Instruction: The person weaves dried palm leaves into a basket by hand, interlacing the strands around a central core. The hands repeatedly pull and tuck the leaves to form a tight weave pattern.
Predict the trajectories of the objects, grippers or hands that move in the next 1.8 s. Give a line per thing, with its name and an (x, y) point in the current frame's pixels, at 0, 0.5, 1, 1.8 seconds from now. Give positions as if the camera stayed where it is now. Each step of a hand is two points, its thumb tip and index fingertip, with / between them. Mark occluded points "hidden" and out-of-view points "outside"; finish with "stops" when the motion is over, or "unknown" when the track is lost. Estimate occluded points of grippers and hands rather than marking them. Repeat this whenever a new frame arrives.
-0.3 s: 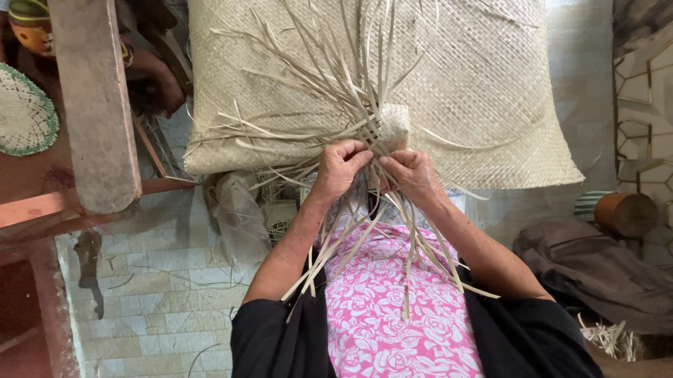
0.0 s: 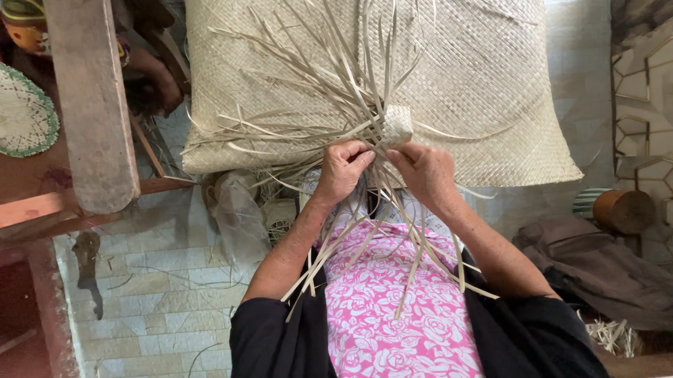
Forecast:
left hand: (375, 151)/(375, 155) (380, 155)/(377, 160) (369, 141)/(373, 147) (370, 133)/(377, 135)
right hand: (389, 152)/(398, 159) (385, 151)/(374, 135) (377, 141)/(375, 140) (378, 149)/(377, 145)

